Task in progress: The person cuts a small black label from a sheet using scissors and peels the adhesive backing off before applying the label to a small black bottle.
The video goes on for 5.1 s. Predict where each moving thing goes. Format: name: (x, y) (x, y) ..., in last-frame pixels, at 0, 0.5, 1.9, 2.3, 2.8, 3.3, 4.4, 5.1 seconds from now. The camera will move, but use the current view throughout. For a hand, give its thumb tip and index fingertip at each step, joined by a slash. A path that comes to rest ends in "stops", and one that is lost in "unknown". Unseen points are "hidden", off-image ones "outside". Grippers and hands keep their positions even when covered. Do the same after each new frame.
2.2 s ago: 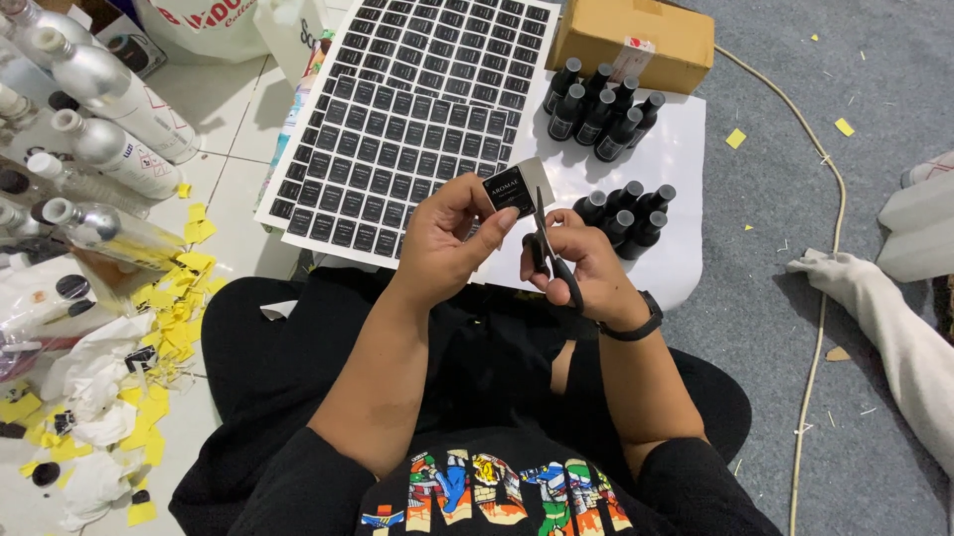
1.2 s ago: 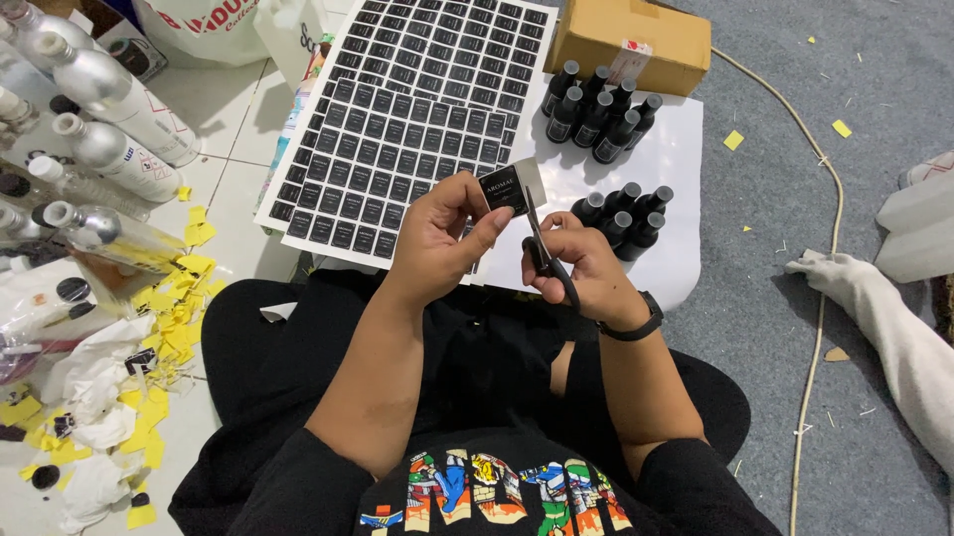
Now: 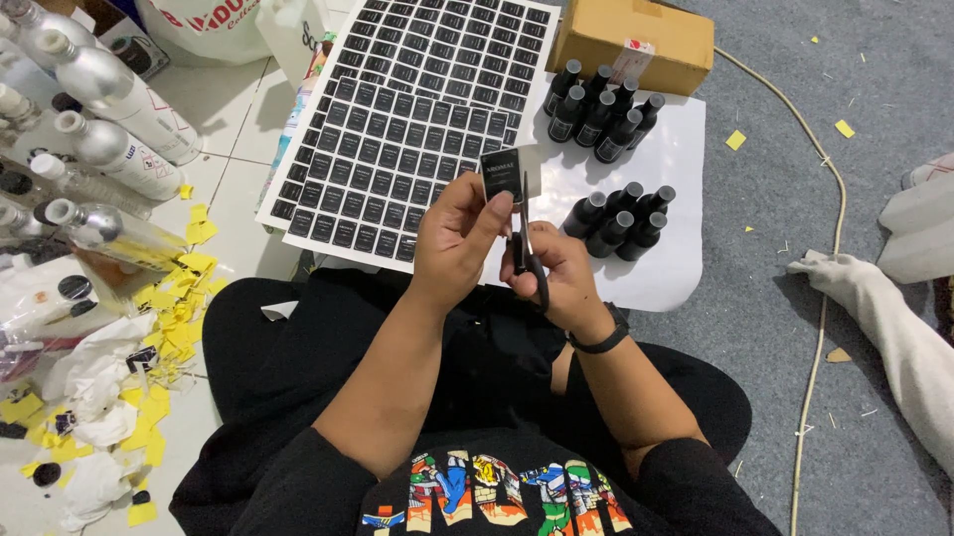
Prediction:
small black label: (501, 174) (503, 178) (505, 181) (503, 178) (497, 181) (501, 188) (496, 189) (505, 195)
white and yellow label offcut: (531, 167) (532, 173) (536, 175) (535, 172) (527, 173) (533, 181) (528, 180) (536, 188)
left hand: (504, 199)/(513, 212) (505, 201)/(505, 221) (508, 202)/(508, 222) (503, 201)/(504, 219) (495, 189)/(503, 219) (498, 198)/(497, 234) (495, 197)/(495, 232) (499, 203)/(501, 238)

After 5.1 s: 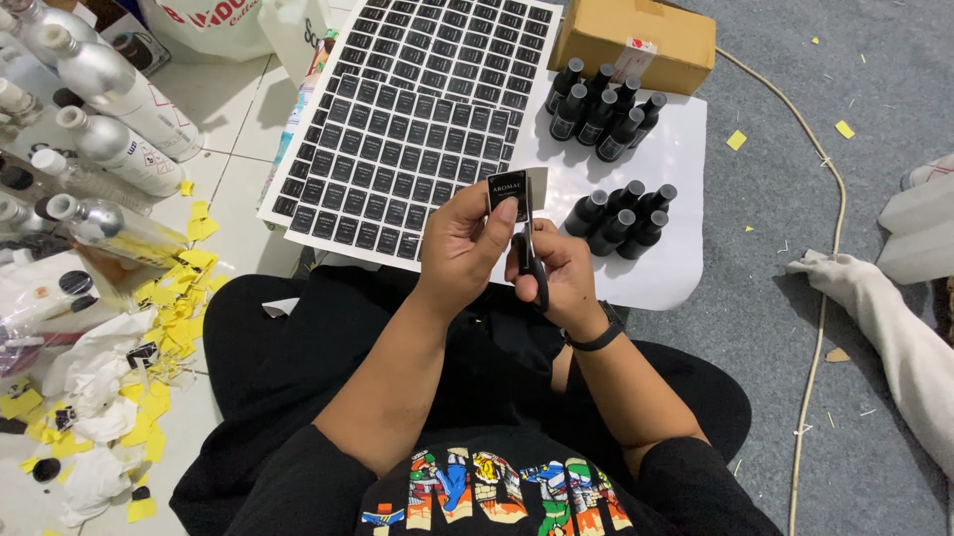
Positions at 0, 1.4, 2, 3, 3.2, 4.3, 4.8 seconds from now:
left hand: (501, 203)/(502, 238) (504, 204)/(503, 238) (505, 204)/(508, 235) (494, 194)/(498, 215) stops

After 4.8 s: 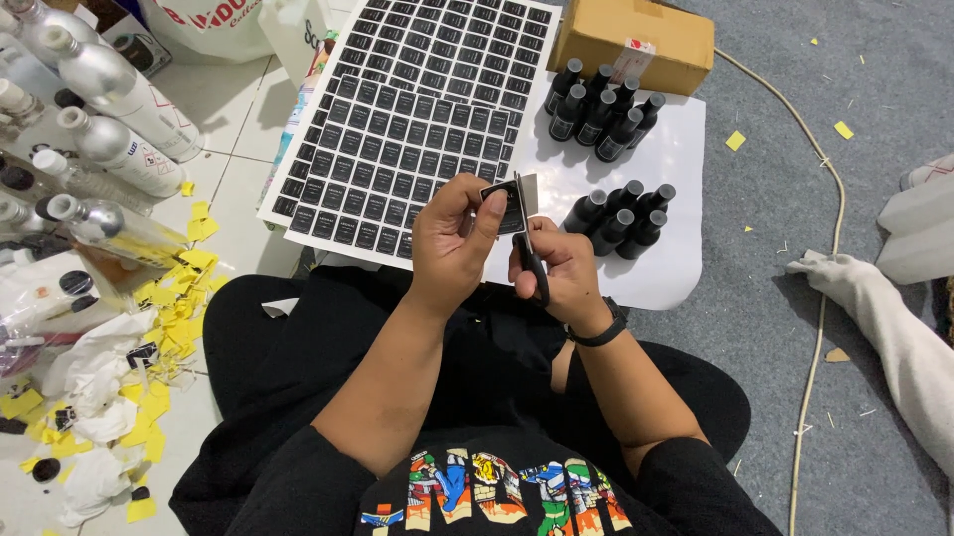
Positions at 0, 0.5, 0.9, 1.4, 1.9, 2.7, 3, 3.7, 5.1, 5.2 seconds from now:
black-handled scissors: (528, 240) (526, 240) (527, 240) (545, 229) (557, 218) (520, 248) stops
small black label: (502, 205) (501, 206) (500, 205) (496, 199) (412, 161) (485, 202) (491, 207) stops
white and yellow label offcut: (529, 194) (528, 194) (527, 192) (496, 212) (466, 231) stops
left hand: (498, 195)/(501, 216) (498, 196)/(501, 217) (497, 195)/(500, 216) (493, 186)/(504, 188) (423, 157)/(424, 159) (503, 201)/(494, 219) stops
right hand: (517, 291)/(512, 279) (517, 291)/(514, 280) (516, 290)/(515, 280) (537, 268)/(519, 259) (538, 253)/(528, 245) (511, 299)/(494, 273) (513, 299)/(495, 274) (514, 293)/(502, 275) stops

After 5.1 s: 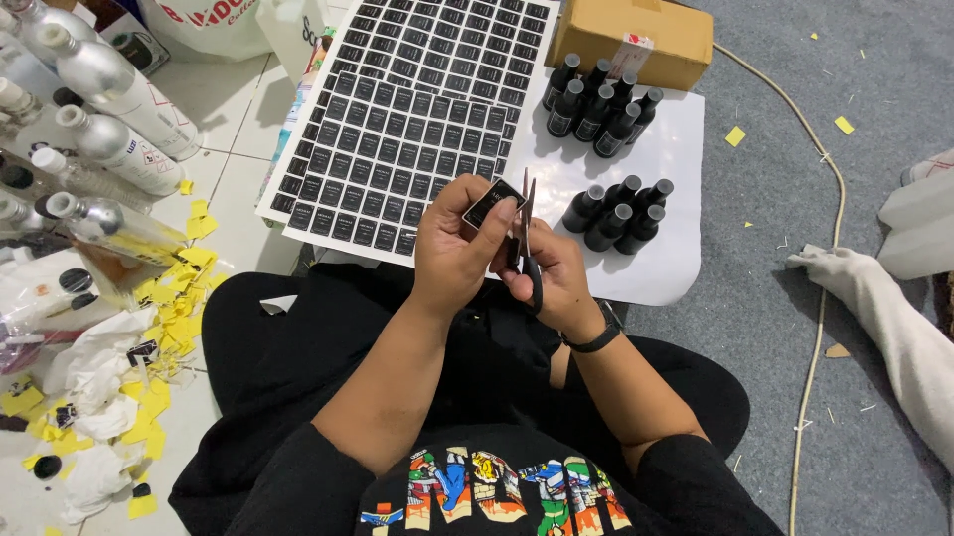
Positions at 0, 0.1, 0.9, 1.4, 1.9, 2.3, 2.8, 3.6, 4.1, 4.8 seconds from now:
black-handled scissors: (525, 244) (526, 245) (535, 234) (576, 173) (541, 196) (535, 177) (529, 193) (537, 252) stops
small black label: (493, 204) (493, 204) (494, 202) (387, 137) (365, 65) (399, 127) (417, 203) (435, 224) (469, 259) (533, 266)
left hand: (503, 201)/(499, 219) (503, 200)/(499, 219) (510, 199)/(500, 218) (395, 134)/(396, 136) (381, 59)/(377, 67) (418, 129)/(398, 129) (426, 207)/(443, 198) (454, 233)/(450, 214) (486, 268)/(478, 256) (529, 270)/(524, 257)
right hand: (510, 287)/(502, 273) (509, 288)/(502, 272) (520, 277)/(505, 262) (541, 216)/(548, 163) (526, 223)/(534, 221) (546, 206)/(545, 202) (540, 223)/(547, 213) (549, 340)/(550, 331) (511, 292)/(526, 249) (549, 282)/(556, 279)

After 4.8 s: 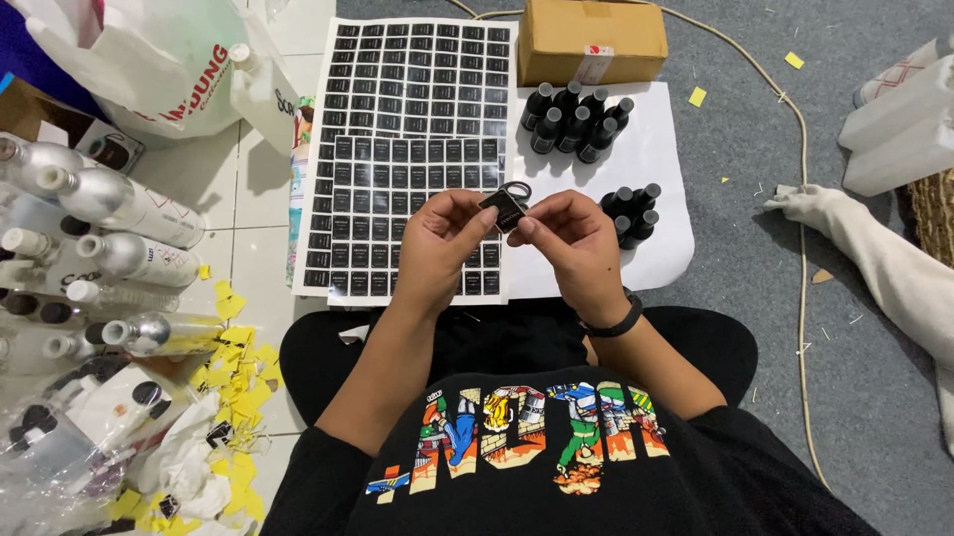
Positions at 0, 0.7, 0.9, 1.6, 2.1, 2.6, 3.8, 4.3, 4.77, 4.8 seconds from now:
small black label: (502, 208) (514, 215) (506, 215) (502, 215) (505, 219) (506, 225) (516, 235) stops
left hand: (499, 213)/(493, 202) (516, 218)/(515, 207) (503, 209)/(503, 206) (512, 218)/(497, 210) (516, 223)/(510, 217) (521, 228)/(513, 221) (529, 240)/(523, 234) stops
right hand: (521, 219)/(527, 215) (529, 212)/(534, 203) (539, 209)/(524, 207) (524, 229)/(524, 211) (537, 219)/(528, 213) (528, 228)/(530, 217) (542, 223)/(537, 229) (533, 231)/(526, 226) (536, 222)/(533, 224) (537, 222)/(533, 225)

